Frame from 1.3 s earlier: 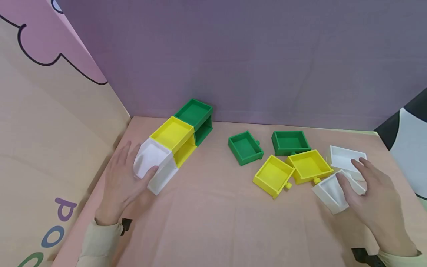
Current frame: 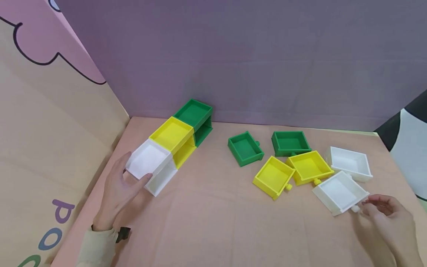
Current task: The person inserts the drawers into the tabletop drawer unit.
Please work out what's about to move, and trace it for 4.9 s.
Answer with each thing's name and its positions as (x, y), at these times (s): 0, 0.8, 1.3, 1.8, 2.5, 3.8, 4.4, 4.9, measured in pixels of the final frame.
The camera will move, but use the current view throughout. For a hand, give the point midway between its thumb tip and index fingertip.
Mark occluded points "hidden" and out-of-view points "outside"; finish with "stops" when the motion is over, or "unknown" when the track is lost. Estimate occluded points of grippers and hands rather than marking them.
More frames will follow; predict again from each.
white plastic drawer: (341, 193) (341, 192) (341, 192) (344, 190) (333, 173) (283, 175) (244, 189) (221, 193)
right hand: (366, 197) (357, 202) (360, 199) (368, 196) (355, 181) (307, 182) (268, 192) (244, 195)

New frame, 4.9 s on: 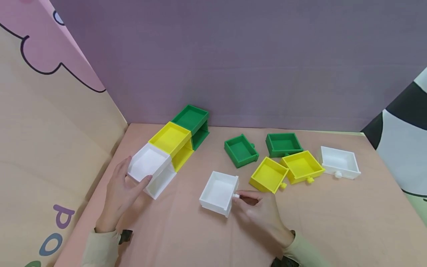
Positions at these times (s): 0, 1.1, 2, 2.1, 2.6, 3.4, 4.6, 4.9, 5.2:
white plastic drawer: (219, 193) (177, 190) (171, 189) (172, 188) (170, 189) (168, 187) (165, 186) stops
right hand: (241, 194) (200, 189) (191, 193) (191, 193) (188, 194) (189, 193) (187, 189) stops

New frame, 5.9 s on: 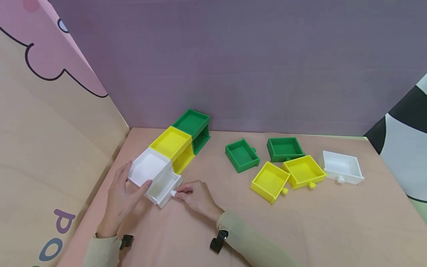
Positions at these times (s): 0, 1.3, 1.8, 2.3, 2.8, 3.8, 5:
right hand: (184, 191) (182, 190) (179, 187) (178, 187) (178, 186) (186, 189) (223, 175)

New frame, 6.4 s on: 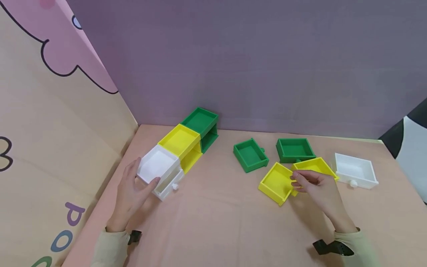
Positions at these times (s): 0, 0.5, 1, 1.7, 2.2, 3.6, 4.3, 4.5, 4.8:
white plastic drawer: (354, 170) (354, 170) (354, 170) (354, 170) (355, 169) (364, 166) (351, 159) (351, 159) (342, 159)
right hand: (299, 171) (328, 173) (353, 177) (360, 181) (358, 181) (372, 178) (362, 173) (361, 173) (352, 172)

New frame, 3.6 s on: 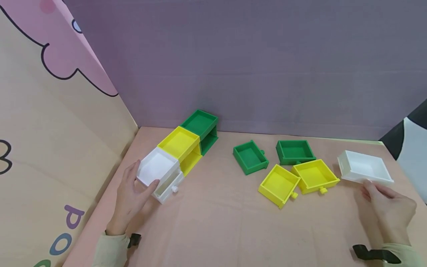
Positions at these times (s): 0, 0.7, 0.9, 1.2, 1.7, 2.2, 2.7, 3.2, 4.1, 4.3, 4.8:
white plastic drawer: (365, 168) (351, 161) (351, 161) (342, 160) (321, 160) (302, 164) (284, 168) (263, 174) (229, 181) (222, 182) (205, 186)
right hand: (373, 180) (363, 175) (362, 174) (353, 174) (335, 173) (317, 176) (301, 180) (281, 183) (248, 189) (242, 190) (226, 193)

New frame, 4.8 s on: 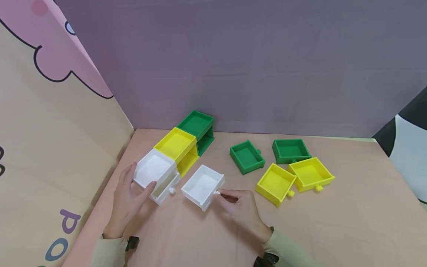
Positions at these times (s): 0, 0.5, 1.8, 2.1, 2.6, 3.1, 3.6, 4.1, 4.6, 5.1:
white plastic drawer: (202, 187) (187, 189) (175, 191) (173, 191) (174, 189) (173, 189) (172, 187) stops
right hand: (224, 193) (209, 193) (196, 195) (194, 196) (195, 194) (194, 193) (192, 190) (191, 189) stops

